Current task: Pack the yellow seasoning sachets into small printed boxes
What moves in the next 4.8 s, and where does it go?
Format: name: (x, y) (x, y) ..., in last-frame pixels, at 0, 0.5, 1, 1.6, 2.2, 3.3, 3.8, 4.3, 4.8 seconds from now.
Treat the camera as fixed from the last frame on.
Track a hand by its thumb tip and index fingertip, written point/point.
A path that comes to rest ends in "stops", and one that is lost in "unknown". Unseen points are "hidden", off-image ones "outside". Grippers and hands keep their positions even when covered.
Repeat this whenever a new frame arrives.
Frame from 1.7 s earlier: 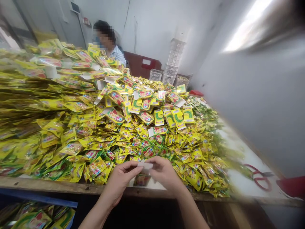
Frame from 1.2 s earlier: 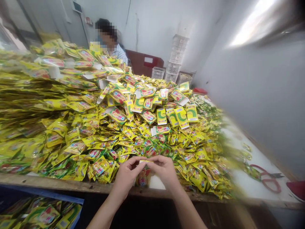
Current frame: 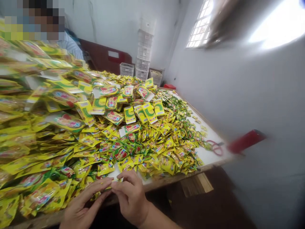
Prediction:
small yellow-green printed box: (114, 118) (114, 118) (114, 118) (114, 118) (114, 118) (112, 116) (132, 171) (129, 173) (129, 173)
bunch of yellow seasoning sachets: hidden (131, 157) (134, 168) (133, 174) (131, 168) hidden (142, 155) hidden hidden
right hand: (115, 192)/(108, 187) (134, 158)/(133, 151) (140, 164)/(139, 163) (132, 169)/(133, 173) (133, 173)/(135, 170) unknown

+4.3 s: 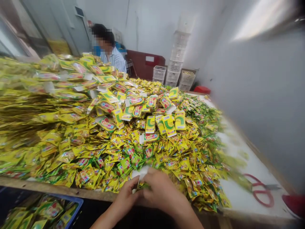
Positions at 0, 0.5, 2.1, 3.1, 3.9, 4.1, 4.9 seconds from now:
small yellow-green printed box: (151, 137) (151, 137) (151, 137) (151, 137) (145, 141) (136, 174) (144, 183)
bunch of yellow seasoning sachets: hidden hidden hidden (128, 165) (156, 178) (155, 169) (146, 170)
left hand: (146, 191)/(150, 179) (143, 186)/(147, 176) (136, 188)/(141, 180) unknown
right hand: (143, 190)/(140, 184) (143, 179)/(142, 180) (144, 189)/(138, 182) (126, 165)/(130, 160) (154, 179)/(156, 177) (154, 171)/(155, 169) (152, 174)/(148, 172)

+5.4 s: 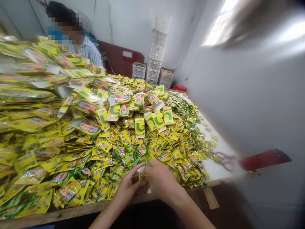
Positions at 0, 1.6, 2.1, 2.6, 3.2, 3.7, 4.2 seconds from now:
small yellow-green printed box: (142, 181) (142, 181) (85, 223) hidden hidden hidden hidden
small yellow-green printed box: (140, 128) (140, 128) (140, 128) (140, 128) (140, 128) (142, 128) (141, 175)
bunch of yellow seasoning sachets: hidden hidden hidden (129, 161) (130, 161) (149, 175) (157, 166)
left hand: (147, 181)/(146, 163) (140, 181)/(144, 174) (104, 203)/(106, 193) unknown
right hand: (150, 176)/(144, 176) (147, 177)/(146, 174) (153, 153)/(150, 144) (133, 152)/(130, 154) (132, 167)/(131, 162) (149, 174)/(148, 169) (155, 163)/(155, 156)

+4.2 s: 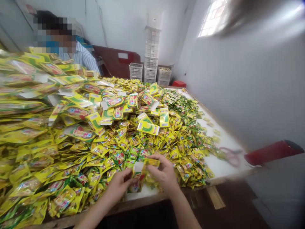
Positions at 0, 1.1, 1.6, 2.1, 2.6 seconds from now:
small yellow-green printed box: (136, 179) (135, 186) (134, 187) (139, 185) (138, 188)
left hand: (138, 178)/(134, 180) (134, 189)/(137, 179) (138, 191)/(139, 179) (141, 186)/(142, 172) (132, 186)/(137, 179)
right hand: (150, 167)/(150, 159) (134, 188)/(134, 187) (135, 191)/(131, 190) (140, 182)/(137, 182) (142, 182)/(140, 182)

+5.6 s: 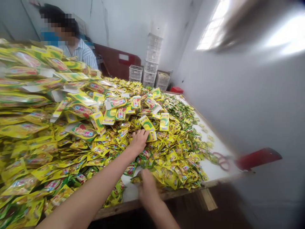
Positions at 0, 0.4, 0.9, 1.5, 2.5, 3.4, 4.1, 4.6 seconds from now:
small yellow-green printed box: (149, 136) (139, 172) (134, 184) (132, 187) (135, 184) (135, 183) (134, 187) (132, 186)
bunch of yellow seasoning sachets: (135, 173) (154, 161) (143, 169) (135, 177) hidden hidden hidden hidden
left hand: (147, 143)/(150, 131) (143, 173)/(142, 164) (136, 182)/(137, 173) (137, 185)/(140, 176) (139, 185)/(140, 175) (137, 187)/(139, 175) (131, 186)/(135, 180) (132, 180)/(135, 174)

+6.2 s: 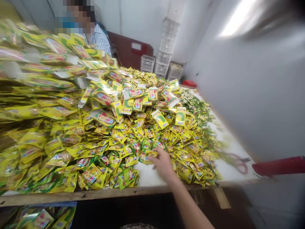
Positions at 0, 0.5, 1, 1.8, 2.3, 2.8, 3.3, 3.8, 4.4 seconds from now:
small yellow-green printed box: (160, 119) (160, 119) (160, 119) (150, 159) (156, 167) (150, 169) (148, 172) stops
bunch of yellow seasoning sachets: (151, 156) (146, 158) (168, 161) (170, 152) (162, 160) (156, 161) hidden hidden hidden
right hand: (152, 155)/(153, 151) (149, 161)/(148, 158) (167, 157)/(167, 156) (171, 151)/(169, 149) (167, 162)/(166, 164) (161, 162)/(157, 155) (157, 164)/(156, 161) (153, 162)/(151, 161) (151, 167)/(151, 165)

